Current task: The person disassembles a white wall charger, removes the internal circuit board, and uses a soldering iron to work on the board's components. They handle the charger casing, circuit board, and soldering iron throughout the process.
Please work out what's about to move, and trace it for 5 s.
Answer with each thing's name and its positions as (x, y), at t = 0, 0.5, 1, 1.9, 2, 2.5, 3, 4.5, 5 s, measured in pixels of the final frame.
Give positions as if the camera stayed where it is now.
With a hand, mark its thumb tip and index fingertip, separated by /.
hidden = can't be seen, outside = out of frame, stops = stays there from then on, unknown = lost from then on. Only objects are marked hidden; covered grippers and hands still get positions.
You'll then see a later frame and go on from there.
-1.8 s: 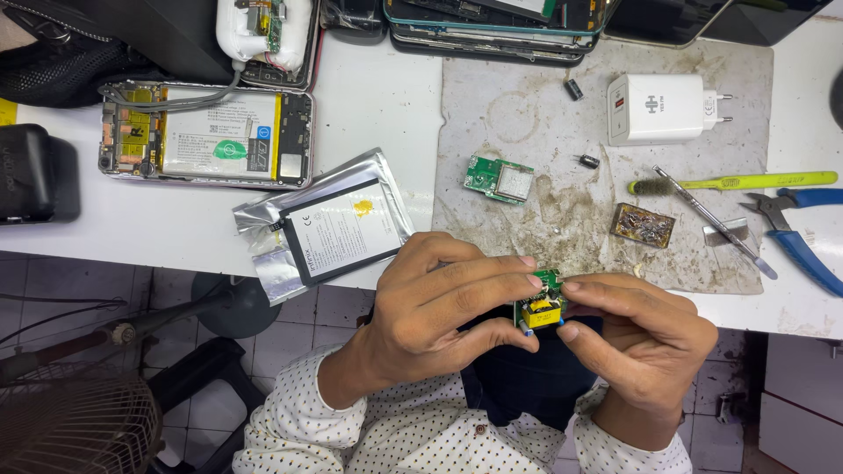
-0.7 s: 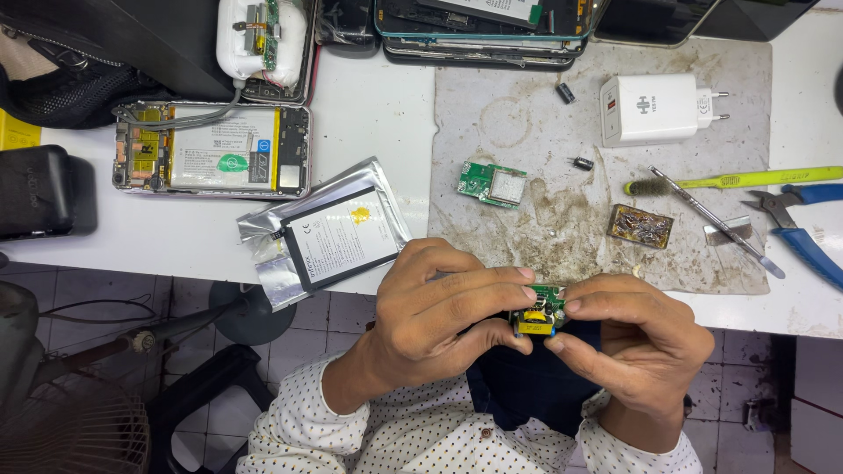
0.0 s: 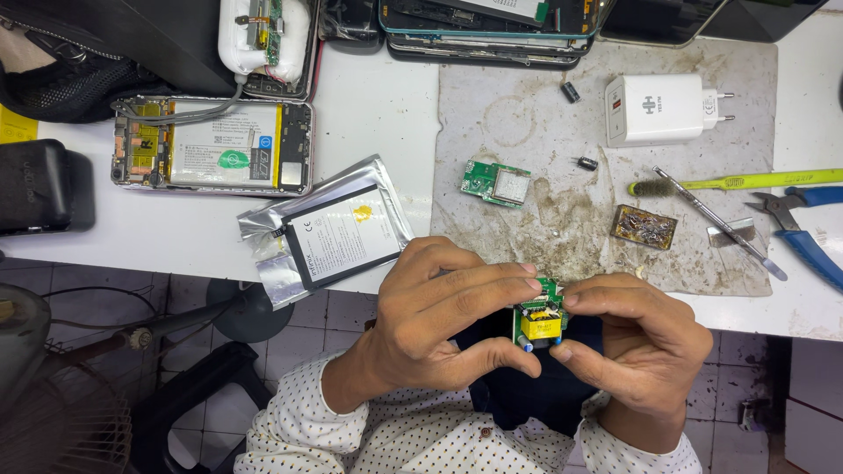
green circuit board with large yellow transformer: (540, 315) (535, 312) (536, 310) (531, 306) (530, 301) (533, 256) (535, 252) (517, 244) (515, 245)
small black capacitor: (586, 163) (586, 163) (586, 163) (586, 163) (586, 163) (586, 163) (586, 163) (586, 163) (601, 153)
left hand: (540, 378)/(528, 288) (535, 371)/(530, 291) (531, 363)/(527, 289) (529, 353)/(523, 287) (531, 348)/(524, 276) (509, 285)/(543, 226) (551, 282)/(553, 215) (527, 279)/(539, 206) (524, 289)/(523, 241)
right hand: (556, 348)/(580, 293) (550, 339)/(570, 297) (549, 332)/(569, 294) (550, 328)/(567, 295) (546, 329)/(563, 293) (695, 240)/(729, 213) (683, 242)/(704, 210) (637, 165)/(641, 130) (612, 167)/(625, 146)

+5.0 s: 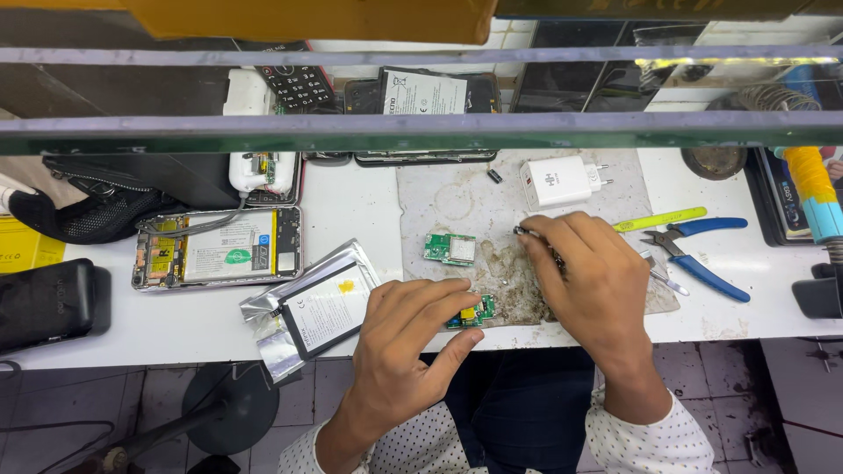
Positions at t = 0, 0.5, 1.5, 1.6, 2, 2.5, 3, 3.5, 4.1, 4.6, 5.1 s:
green circuit board with USB port: (449, 248) (449, 248) (449, 248) (449, 248) (449, 248) (449, 248) (470, 258) (478, 277) (458, 302) (640, 200) (659, 203)
small black capacitor: (520, 230) (520, 243) (507, 194) (506, 182) (500, 193) stops
left hand: (479, 338)/(470, 299) (466, 329)/(462, 290) (468, 334)/(457, 285) (466, 334)/(456, 285) (468, 340)/(454, 274) (432, 301)/(428, 258) (449, 319)/(423, 261) (455, 324)/(423, 260) (449, 326)/(431, 279) (466, 330)/(440, 276) (466, 327)/(436, 284)
right hand: (524, 239)/(528, 224) (521, 252)/(524, 235) (503, 201)/(500, 185) (498, 191)/(496, 175) (555, 184)/(557, 169) (475, 279)/(470, 225) (495, 250)/(472, 242) (509, 256)/(486, 258) (501, 272)/(480, 275) (687, 200)/(675, 188) (560, 208)/(537, 157)

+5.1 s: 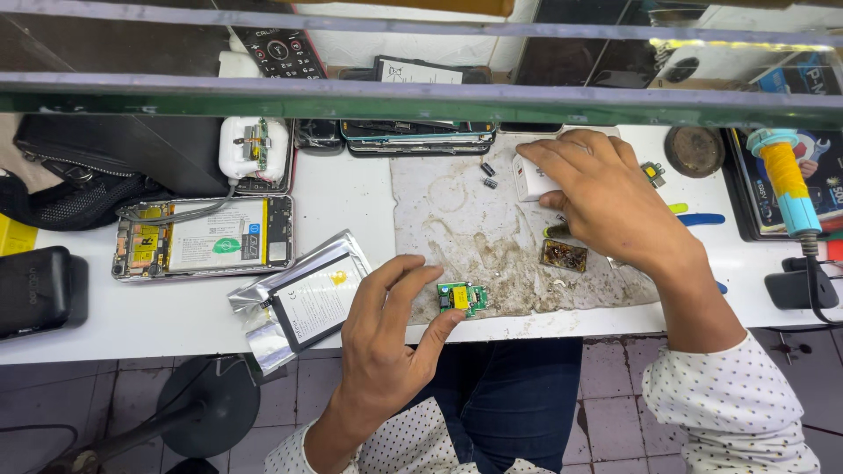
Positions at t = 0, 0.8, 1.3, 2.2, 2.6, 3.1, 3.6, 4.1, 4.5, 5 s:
white wall charger casing: (540, 179) (520, 322) (495, 359) (501, 417) (497, 439) (491, 441) (491, 408) (498, 427) (472, 419) (454, 408)
white two-pin plug cap: hidden hidden (548, 372) (532, 405) (520, 422) (512, 422) (503, 400) (515, 426) (481, 427) (461, 412)
metal pry tool: (605, 256) (605, 256) (605, 256) (605, 256) (605, 256) (605, 256) (606, 269) (638, 373) (558, 413) (495, 405)
left hand: (459, 316)/(430, 272) (535, 414)/(488, 290) (477, 390)/(474, 319) (523, 449)/(522, 420) (503, 456)/(505, 439) (496, 454)/(495, 439) (538, 427)/(532, 391) (526, 459)/(519, 391) (499, 417)/(482, 397) (467, 412)/(467, 386)
right hand: (549, 201)/(527, 150) (535, 354)/(564, 291) (512, 422)/(613, 350) (523, 411)/(513, 376) (527, 408)/(507, 408) (523, 406)/(499, 406) (588, 271)/(596, 260) (674, 387)/(667, 381) (610, 472)/(568, 432) (498, 419)/(491, 413)

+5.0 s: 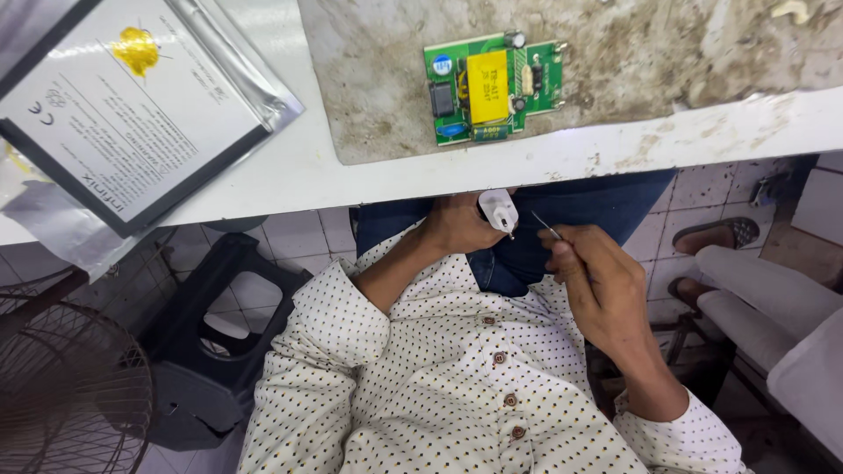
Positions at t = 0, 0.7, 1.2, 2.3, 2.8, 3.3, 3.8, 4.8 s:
white wall charger casing: (495, 208) (498, 308) (495, 220) (508, 220) hidden hidden hidden hidden
white two-pin plug cap: (503, 217) (512, 337) hidden hidden hidden hidden hidden hidden
metal pry tool: (557, 236) (584, 234) hidden hidden hidden (610, 262) (611, 258) hidden
left hand: (512, 218)/(514, 184) (534, 327)/(510, 279) (498, 202)/(507, 184) (497, 200)/(509, 190) (500, 198)/(508, 179) (494, 201)/(504, 185) (486, 198)/(496, 193) (470, 219)/(475, 199)
right hand: (558, 243)/(549, 233) (596, 244)/(585, 238) (524, 213)/(530, 209) (532, 217)/(533, 210) (541, 233)/(541, 228) (530, 231)/(529, 222) (524, 230)/(524, 222) (545, 246)/(551, 242)

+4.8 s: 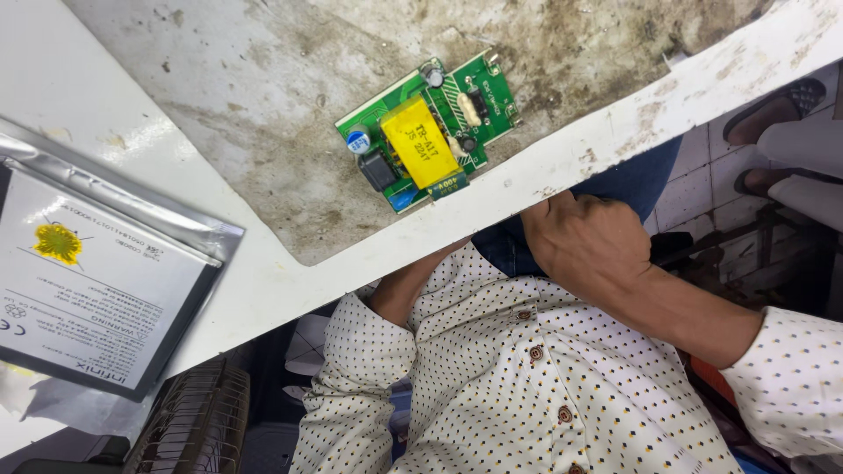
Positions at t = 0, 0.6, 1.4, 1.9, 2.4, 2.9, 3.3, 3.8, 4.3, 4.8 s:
white wall charger casing: hidden hidden (468, 209) (464, 207) (471, 209) (454, 224) (451, 234) (450, 239) (474, 398) hidden
white two-pin plug cap: hidden hidden hidden (466, 210) (488, 183) hidden hidden hidden (497, 359) hidden
metal pry tool: hidden hidden hidden (506, 203) (597, 194) (617, 191) (609, 176) (547, 201) (683, 301) hidden
left hand: (474, 209)/(472, 187) (486, 209)/(484, 185) (475, 207)/(475, 186) (474, 218)/(472, 183) (467, 201)/(494, 196) (465, 175)/(483, 215) (463, 194)/(481, 217) (448, 188)/(473, 225) (388, 412)/(488, 357) unknown
right hand: (551, 225)/(557, 218) (557, 218)/(564, 214) (538, 225)/(542, 219) (553, 225)/(545, 207) (566, 211)/(570, 206) (502, 196)/(500, 193) (496, 199)/(494, 187) (494, 202)/(486, 201) (609, 335)/(584, 296) unknown

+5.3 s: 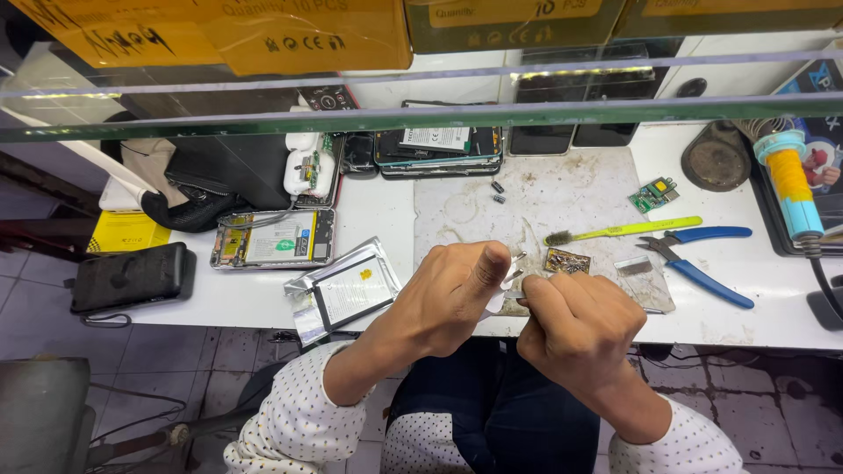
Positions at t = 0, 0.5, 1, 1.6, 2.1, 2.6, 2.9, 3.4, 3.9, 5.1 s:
white wall charger casing: (498, 290) (505, 277) (507, 272) (458, 247) (509, 257) (524, 295) (524, 293) (520, 318) (531, 320) (488, 281)
white two-pin plug cap: (510, 274) (517, 252) (520, 246) (463, 209) (541, 245) (560, 278) (554, 274) (553, 298) (563, 298) (533, 196)
metal pry tool: (522, 302) (522, 284) (532, 274) (615, 273) (618, 208) stops
left hand: (495, 248)/(477, 290) (489, 240)/(497, 283) (485, 226)/(511, 277) (476, 219)/(492, 236) (523, 266)/(530, 250) (539, 344)/(526, 305) (536, 339)/(533, 303) (522, 366)/(527, 326) (531, 377)/(535, 337) (501, 289)/(505, 256)
right hand: (542, 293)/(536, 295) (544, 286)/(532, 282) (536, 267)/(535, 269) (569, 245)/(568, 246) (522, 242)/(531, 235) (545, 267)/(576, 293) (537, 262)/(558, 290) (548, 289)/(578, 320) (564, 288)/(579, 313) (676, 283)/(708, 224)

